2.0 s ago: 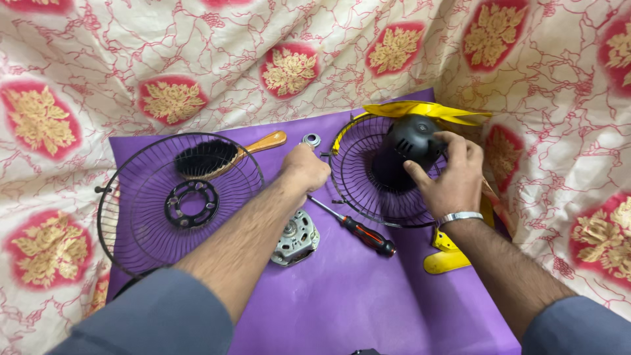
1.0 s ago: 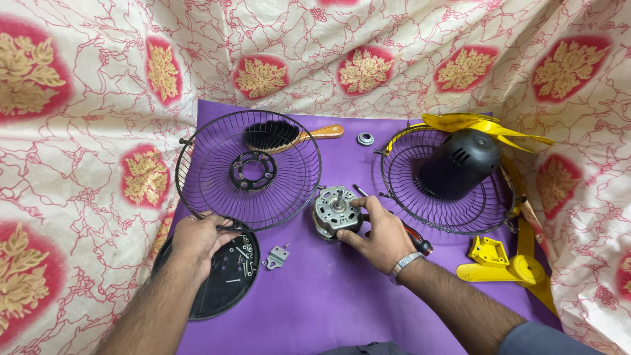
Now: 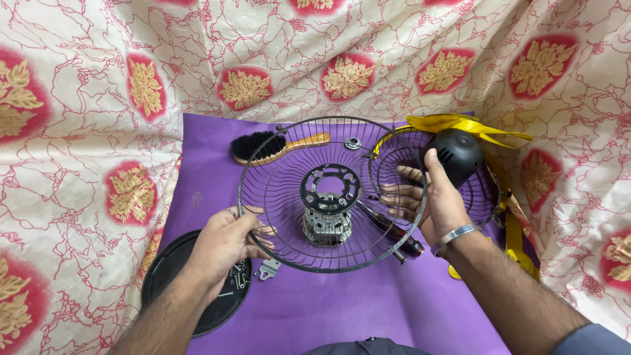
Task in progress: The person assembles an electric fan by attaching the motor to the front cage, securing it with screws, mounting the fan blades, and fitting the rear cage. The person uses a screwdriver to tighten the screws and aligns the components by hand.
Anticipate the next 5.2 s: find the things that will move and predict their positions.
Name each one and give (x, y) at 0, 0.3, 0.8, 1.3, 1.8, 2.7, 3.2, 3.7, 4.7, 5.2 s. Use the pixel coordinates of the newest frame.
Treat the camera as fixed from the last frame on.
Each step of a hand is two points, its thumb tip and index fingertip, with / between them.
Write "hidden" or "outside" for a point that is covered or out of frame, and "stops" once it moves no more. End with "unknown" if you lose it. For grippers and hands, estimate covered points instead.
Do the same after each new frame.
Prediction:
black wire fan cage with open ring hub: (331, 191) (333, 203) (329, 215) (330, 215) (330, 220) stops
left hand: (256, 209)/(265, 222) (263, 225)/(266, 221) (263, 229)/(266, 225) (274, 229)/(279, 230) (268, 225)/(279, 217) (271, 228)/(277, 218) (271, 233)/(276, 219) stops
right hand: (433, 151)/(398, 171) (410, 186)/(406, 192) (403, 207)/(397, 207) (360, 201)/(364, 181) (334, 213)/(338, 204) (330, 210)/(343, 203) (328, 208)/(343, 203) (330, 203)/(345, 204) (327, 214)/(341, 207) (327, 213)/(342, 208)

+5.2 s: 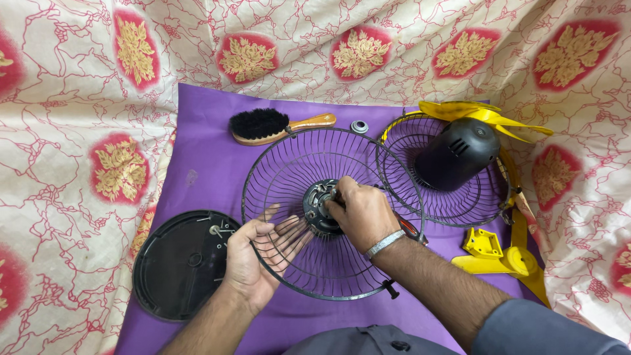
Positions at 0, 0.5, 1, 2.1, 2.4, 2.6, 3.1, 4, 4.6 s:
left hand: (268, 224)/(279, 207) (267, 223)/(279, 206) (268, 216)/(278, 203) (231, 225)/(244, 227) (191, 263)/(186, 261) (207, 269)/(202, 259) (225, 266)/(226, 252) (233, 254)/(224, 249) (234, 249)/(222, 240)
right hand: (329, 203)/(345, 198) (328, 204)/(344, 198) (397, 193)/(412, 172) (431, 196)/(435, 201) (343, 198)/(349, 198) (299, 219)/(307, 219) (306, 224)/(312, 223) (309, 221)/(318, 219) (311, 220)/(318, 218)

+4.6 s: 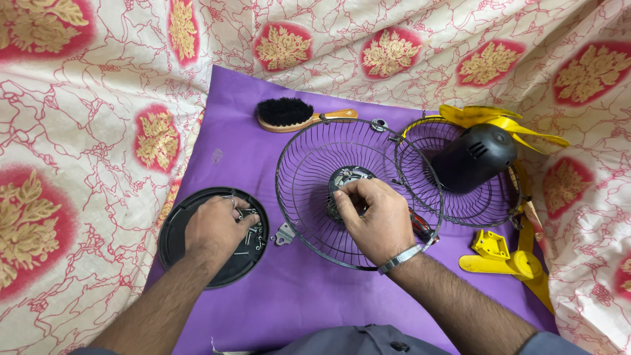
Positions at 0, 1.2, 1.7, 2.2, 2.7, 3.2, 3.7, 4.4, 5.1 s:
small grey metal bracket: (285, 235) (285, 235) (285, 235) (284, 227) (207, 217) stops
left hand: (255, 220)/(244, 211) (287, 220)/(289, 225) (247, 219)/(239, 210) (289, 231)/(282, 223) (201, 216)/(196, 219) (234, 215)/(228, 212) (261, 241)/(256, 242) (256, 246)/(253, 245) (324, 204)/(334, 212)
right hand: (339, 195)/(345, 195) (342, 196)/(349, 197) (336, 196)/(344, 196) (336, 197)/(343, 198) (331, 197)/(337, 199) (334, 200)/(341, 201) (339, 197)/(346, 198) (343, 196)/(349, 196) (336, 210)/(334, 195)

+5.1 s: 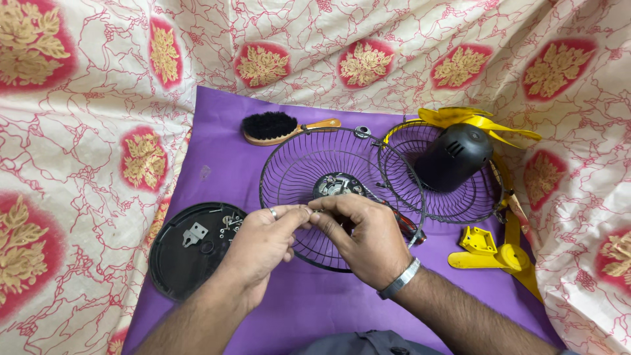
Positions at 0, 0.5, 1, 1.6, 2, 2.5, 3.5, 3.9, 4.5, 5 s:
red and black screwdriver: (404, 224) hidden hidden hidden hidden hidden (403, 222) (450, 185) (406, 159) (383, 169)
small silver screw: (312, 211) (366, 212) (349, 203) (347, 208) (349, 211) (352, 207) hidden hidden hidden hidden
left hand: (304, 215)/(315, 222) (330, 209)/(329, 198) (339, 218)/(337, 190) (340, 221)/(332, 198) (339, 222)/(332, 200) (342, 201)/(338, 198) (343, 202)/(337, 195) (341, 204)/(333, 195) (340, 203)/(334, 194) (337, 203)/(331, 201)
right hand: (313, 220)/(311, 205) (369, 214)/(373, 211) (357, 208)/(353, 204) (352, 215)/(350, 208) (350, 217)/(358, 202) (355, 209)/(359, 196) (403, 244)/(414, 219) (459, 174)/(474, 169) (410, 143)/(428, 106) (378, 163)/(395, 119)

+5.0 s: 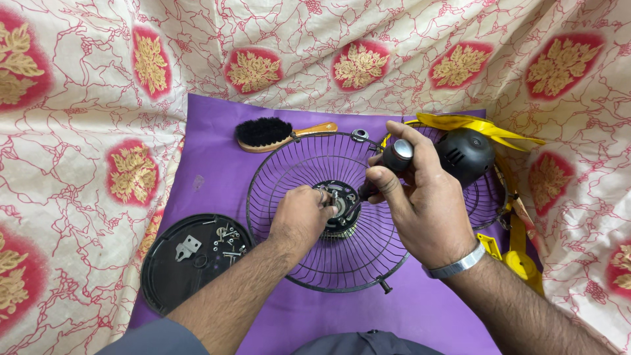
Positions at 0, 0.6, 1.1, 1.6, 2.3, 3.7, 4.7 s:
red and black screwdriver: (380, 177) (376, 174) (363, 168) (361, 160) (368, 164) stops
left hand: (335, 210)/(328, 208) (336, 211)/(330, 204) stops
right hand: (373, 173)/(390, 127) (363, 175)/(386, 124) (353, 172)/(374, 143) (357, 173)/(374, 138) (360, 173)/(384, 143) (360, 177)/(378, 147) (354, 180)/(377, 147)

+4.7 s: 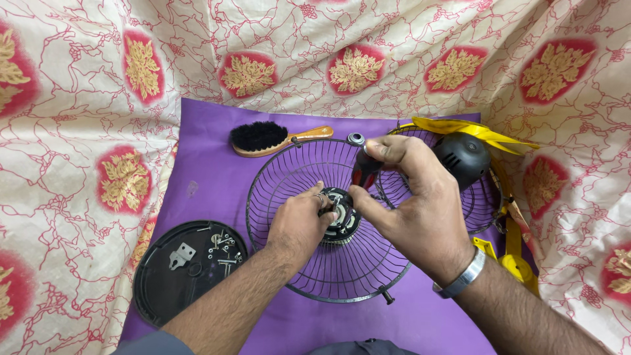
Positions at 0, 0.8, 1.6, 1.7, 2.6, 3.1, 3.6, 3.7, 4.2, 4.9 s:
red and black screwdriver: (363, 174) (367, 176) (372, 174) (372, 175) (372, 178) (372, 177) (376, 173) stops
left hand: (334, 217)/(329, 207) (335, 215)/(329, 207) (335, 215)/(330, 206) (335, 215)/(331, 206) (335, 214)/(330, 205) (337, 216)/(335, 206) (339, 205)/(329, 204) stops
right hand: (353, 189)/(376, 156) (359, 196)/(380, 161) (358, 194)/(390, 163) (358, 195)/(391, 162) (363, 196)/(397, 165) (370, 196)/(395, 151) (373, 191)/(399, 154) (371, 189)/(400, 157) (365, 188)/(393, 150) (364, 187)/(395, 151)

